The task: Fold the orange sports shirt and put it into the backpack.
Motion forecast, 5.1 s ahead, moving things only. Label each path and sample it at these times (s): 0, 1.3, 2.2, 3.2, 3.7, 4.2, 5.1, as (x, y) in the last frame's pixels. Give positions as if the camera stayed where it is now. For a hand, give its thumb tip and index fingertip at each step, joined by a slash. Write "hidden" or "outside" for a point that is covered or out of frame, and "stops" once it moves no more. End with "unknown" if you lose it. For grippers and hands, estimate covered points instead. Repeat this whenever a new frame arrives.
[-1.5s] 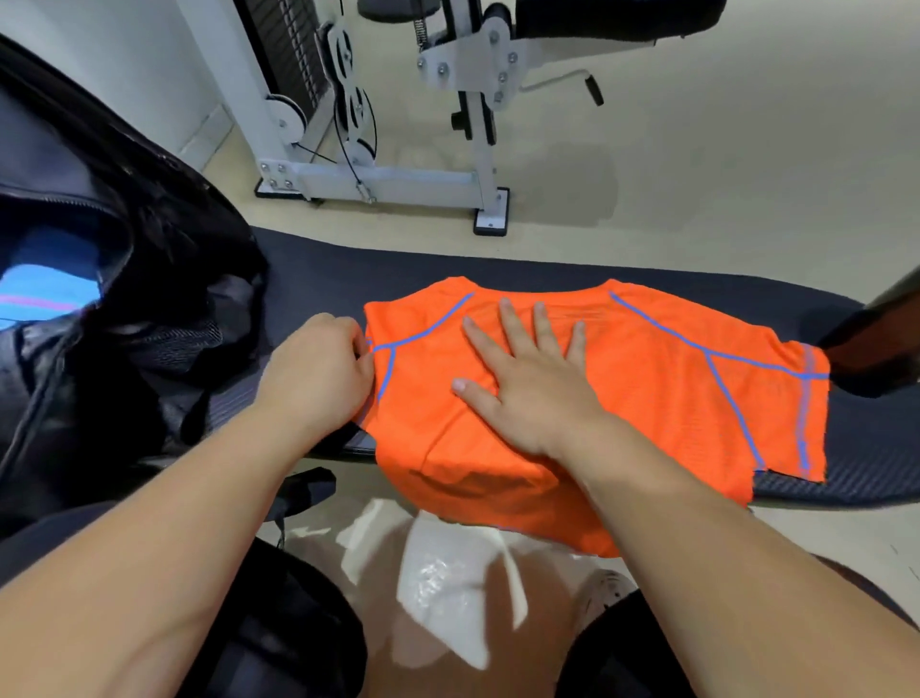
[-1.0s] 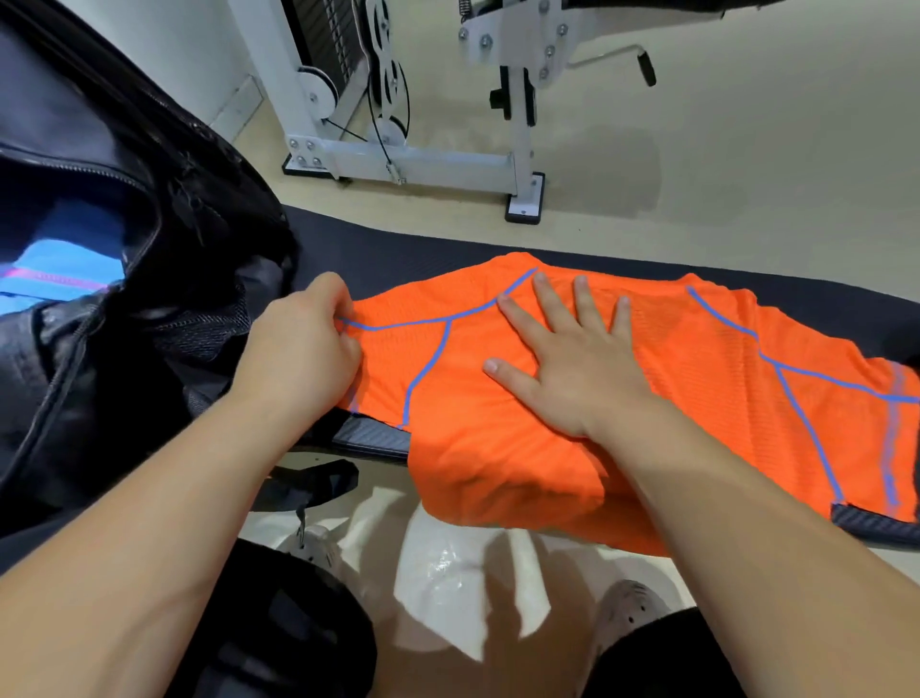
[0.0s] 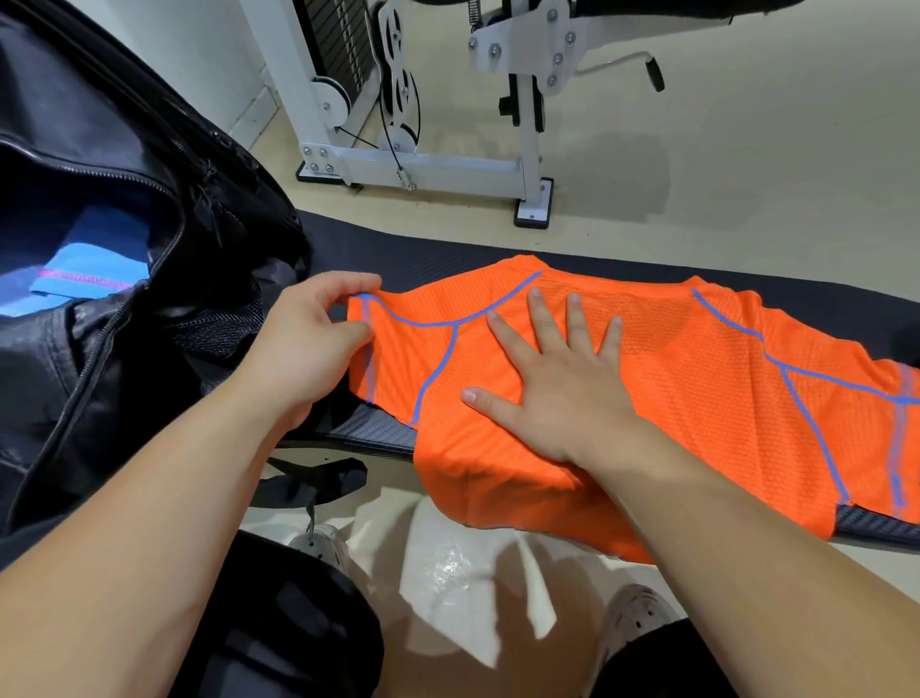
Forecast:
orange sports shirt: (625, 403) (604, 413) (593, 410) (562, 399) (550, 393) (530, 386) (539, 392)
left hand: (358, 334)/(381, 282) (548, 391)/(512, 313) (641, 372)/(618, 276) (653, 404)/(639, 313) (652, 405)/(632, 311) (597, 356)/(591, 301) (424, 288)/(405, 263)
right hand: (467, 388)/(497, 304) (566, 358)/(599, 299) (778, 334)/(806, 314) (798, 352)/(821, 359) (735, 288)/(734, 287) (611, 367)/(629, 306) (671, 309)/(680, 276)

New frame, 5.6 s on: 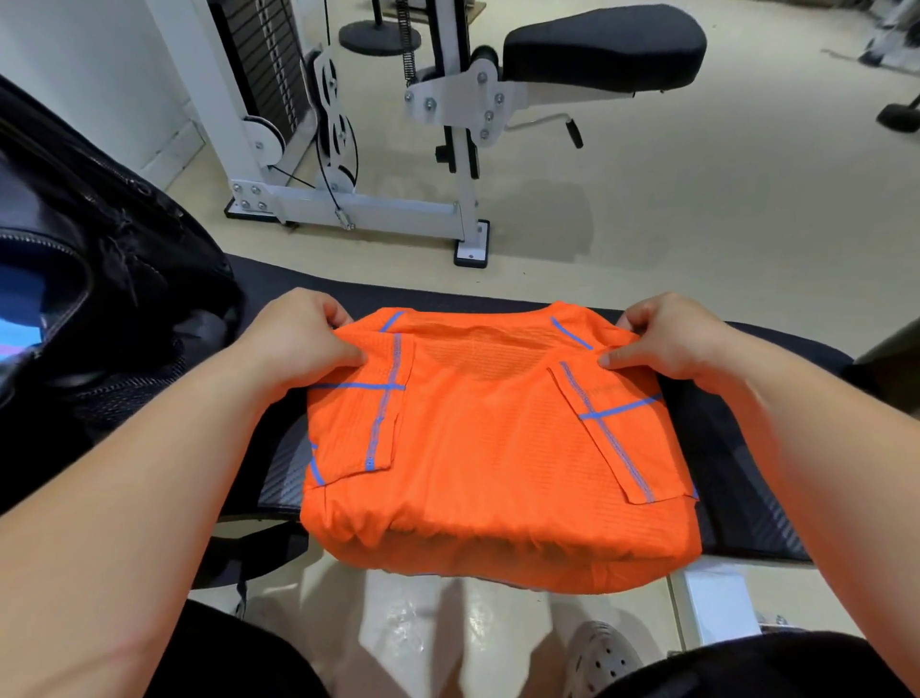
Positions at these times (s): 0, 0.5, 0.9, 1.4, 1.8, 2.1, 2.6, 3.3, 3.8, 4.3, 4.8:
orange sports shirt: (496, 446) (510, 422) (520, 394) (517, 450) (515, 451) (515, 446) (510, 443) (524, 392) (533, 446) (534, 450) (523, 438)
left hand: (360, 359)/(353, 345) (390, 287)/(377, 290) (385, 233)/(386, 231) (351, 415)/(362, 391) (411, 354)/(384, 309) (437, 382)/(394, 312) (407, 331)/(397, 287) (423, 208)/(409, 204) (379, 404)/(368, 398) (419, 376)/(389, 378) (399, 326)/(389, 317)
right hand: (598, 366)/(619, 354) (640, 309)/(662, 305) (672, 251)/(703, 253) (691, 444)/(676, 424) (615, 367)/(623, 308) (604, 403)/(621, 339) (637, 344)/(627, 311) (673, 226)/(682, 219) (702, 423)/(711, 409) (668, 398)/(679, 401) (658, 350)/(676, 347)

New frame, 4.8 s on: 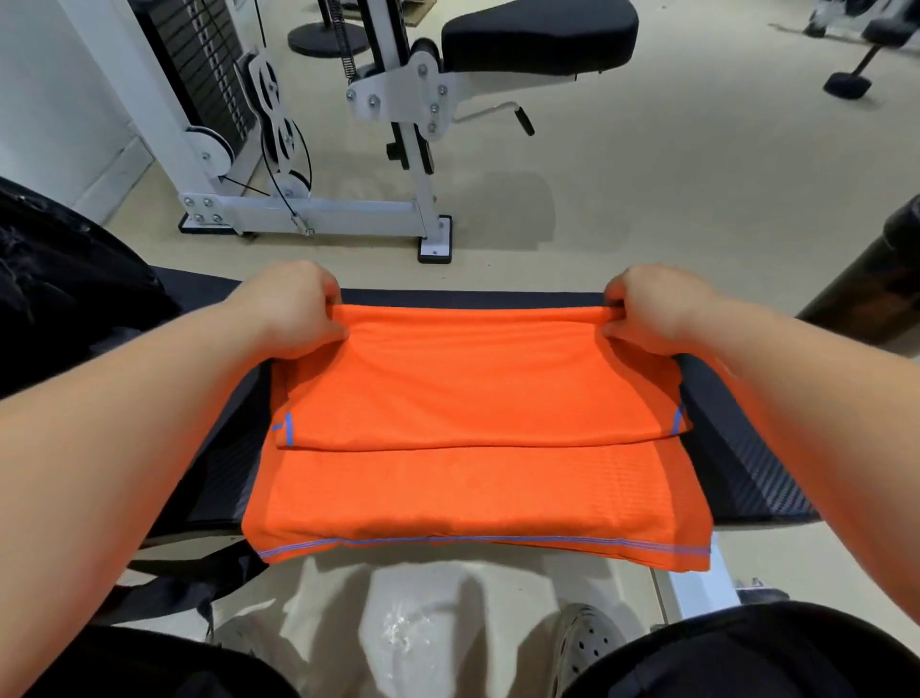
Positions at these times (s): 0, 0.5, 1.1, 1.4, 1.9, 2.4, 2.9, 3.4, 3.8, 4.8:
orange sports shirt: (477, 429) (473, 384) (466, 403) (473, 397) (476, 398) (471, 397) (483, 397) (488, 395) (477, 394) (528, 398)
left hand: (342, 327)/(331, 319) (300, 328)/(292, 321) (337, 394)/(323, 393) (397, 416)/(378, 345) (399, 420)/(380, 339) (310, 383)/(299, 334) (328, 398)/(336, 340) (331, 391)/(342, 382) (302, 400)/(321, 351) (579, 366)/(581, 306)
right hand: (605, 328)/(621, 324) (653, 336)/(651, 325) (588, 417)/(639, 402) (468, 414)/(486, 342) (553, 382)/(570, 320) (421, 406)/(441, 328) (412, 409)/(434, 334) (413, 408)/(433, 334) (406, 403)/(440, 332) (615, 387)/(594, 318)

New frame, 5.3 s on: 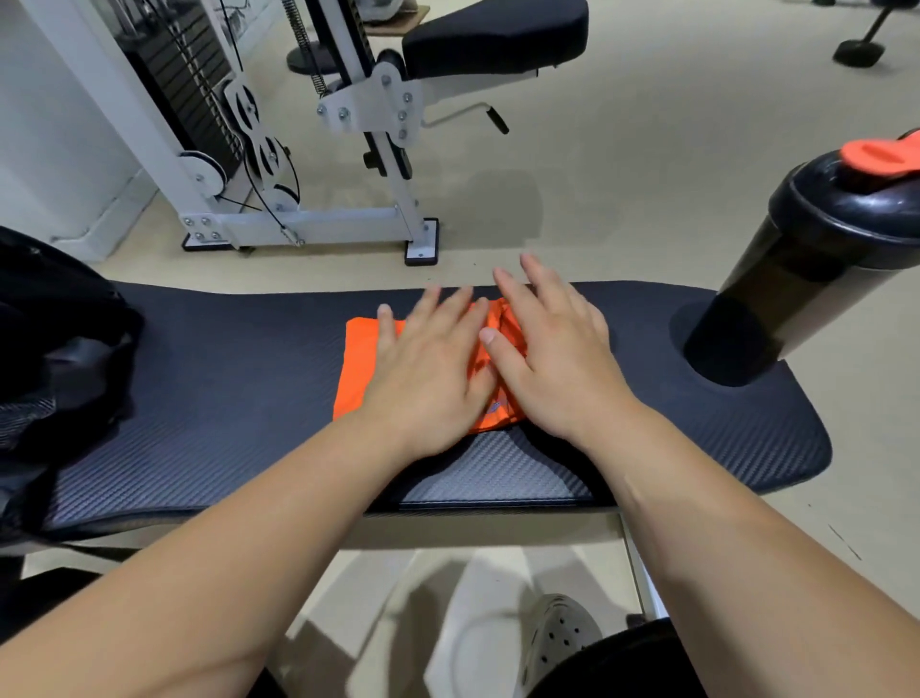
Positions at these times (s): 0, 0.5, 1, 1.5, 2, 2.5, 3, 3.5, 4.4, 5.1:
orange sports shirt: (438, 374) (439, 377) (409, 400) (379, 417) (387, 416) (380, 418) (363, 397) (411, 384) (409, 393) (385, 415)
left hand: (489, 356)/(483, 295) (493, 381)/(499, 329) (339, 394)/(318, 350) (353, 388)/(331, 325) (352, 416)/(358, 364) (351, 439)/(357, 370) (305, 410)/(319, 335) (396, 389)/(423, 316) (412, 375)/(409, 317) (381, 428)/(396, 358)
right hand: (485, 328)/(499, 266) (493, 328)/(493, 275) (445, 386)/(468, 326) (425, 399)/(404, 330) (386, 427)/(404, 347) (391, 435)/(405, 351) (365, 418)/(389, 343) (457, 295)/(441, 298) (388, 405)/(424, 319) (402, 434)/(404, 352)

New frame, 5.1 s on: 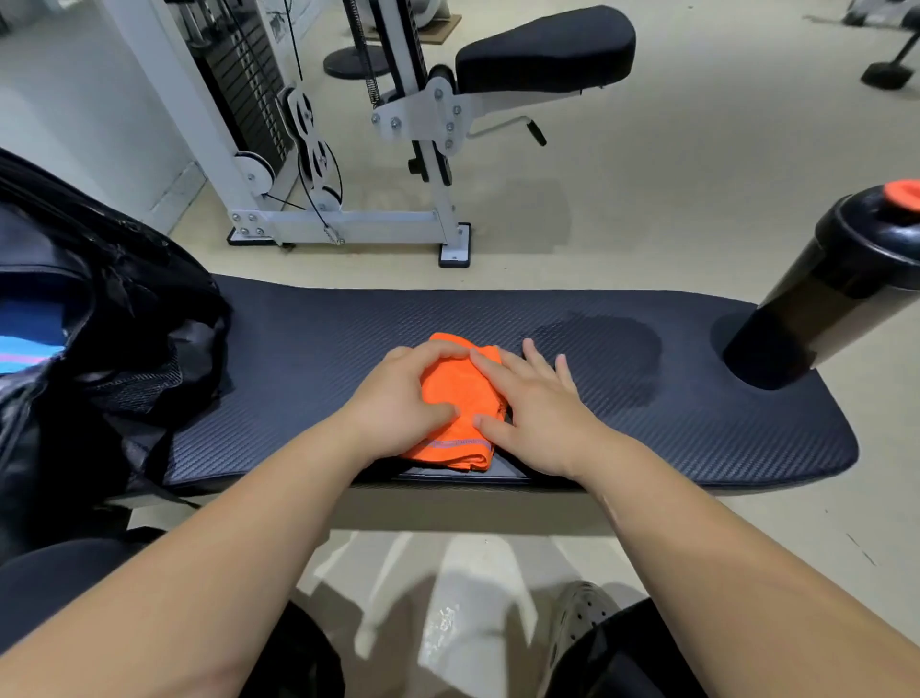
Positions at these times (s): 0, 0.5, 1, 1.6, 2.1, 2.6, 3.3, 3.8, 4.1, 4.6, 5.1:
orange sports shirt: (457, 400) (434, 421) (314, 340) (75, 346) outside (102, 415) (187, 227) (217, 253) (208, 279) (208, 284) (168, 293)
black backpack: (89, 353) (89, 353) (89, 353) (89, 353) outside (86, 265) (253, 290) (252, 293) (258, 299) (253, 311) (249, 282)
left hand: (455, 411)/(470, 350) (429, 400)/(435, 348) (333, 330)/(326, 263) (152, 347)/(124, 251) outside (195, 406)/(215, 308) (217, 231)/(199, 148) (269, 260)/(286, 222) (257, 308)/(267, 250) (255, 308)/(259, 255) (541, 315)/(550, 246)
right hand: (472, 417)/(474, 345) (456, 386)/(448, 335) (363, 313)/(412, 251) (149, 309)/(185, 284) outside (200, 23)/(206, 47) (341, 1)/(345, 33) (360, 57)/(354, 39) (377, 76)/(365, 48) (363, 76)/(360, 54) (544, 128)/(537, 122)

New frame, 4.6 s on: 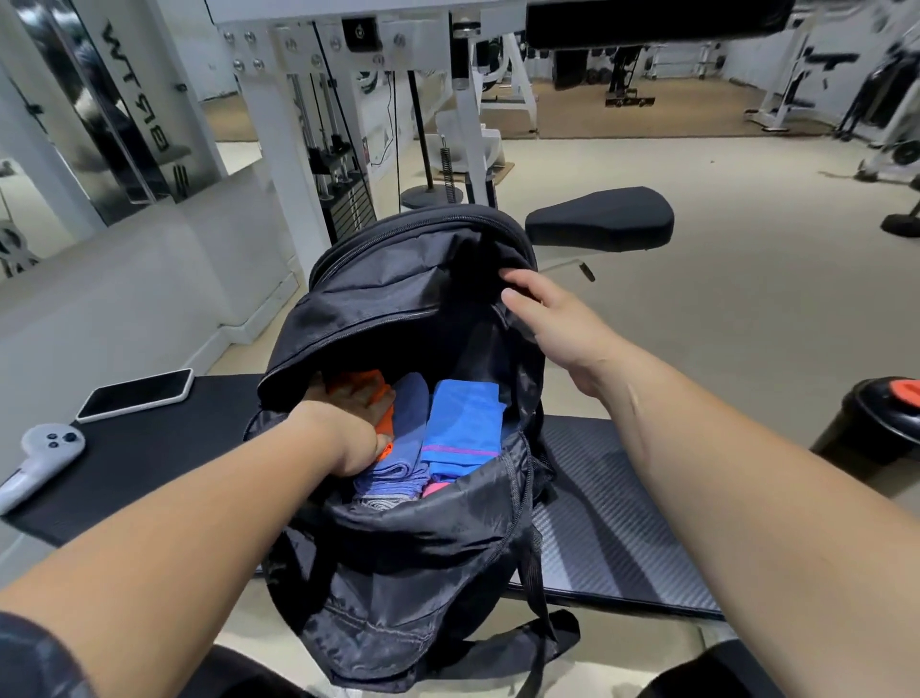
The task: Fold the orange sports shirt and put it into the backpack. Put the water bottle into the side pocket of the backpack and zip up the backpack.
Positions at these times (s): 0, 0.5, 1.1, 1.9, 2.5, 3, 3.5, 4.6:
black backpack: (410, 439) (418, 422) (418, 422) (418, 422) (418, 422) (365, 452) (372, 449) (388, 459)
black water bottle with orange cap: (874, 435) (874, 435) (844, 451) (752, 425) (598, 256) (483, 348) (515, 331) (488, 342)
left hand: (391, 427)/(392, 384) (635, 469)/(636, 415) (780, 505)/(786, 424) (802, 490)/(800, 341) (643, 293)/(616, 153) (516, 403)/(476, 277) (555, 355)/(472, 245) (536, 360)/(432, 301)
right hand: (506, 292)/(499, 272) (628, 333)/(621, 324) (845, 436)/(910, 369) (806, 400)/(842, 334) (622, 395)/(606, 371) (523, 435)/(519, 427) (566, 424)/(563, 415) (581, 423)/(583, 420)

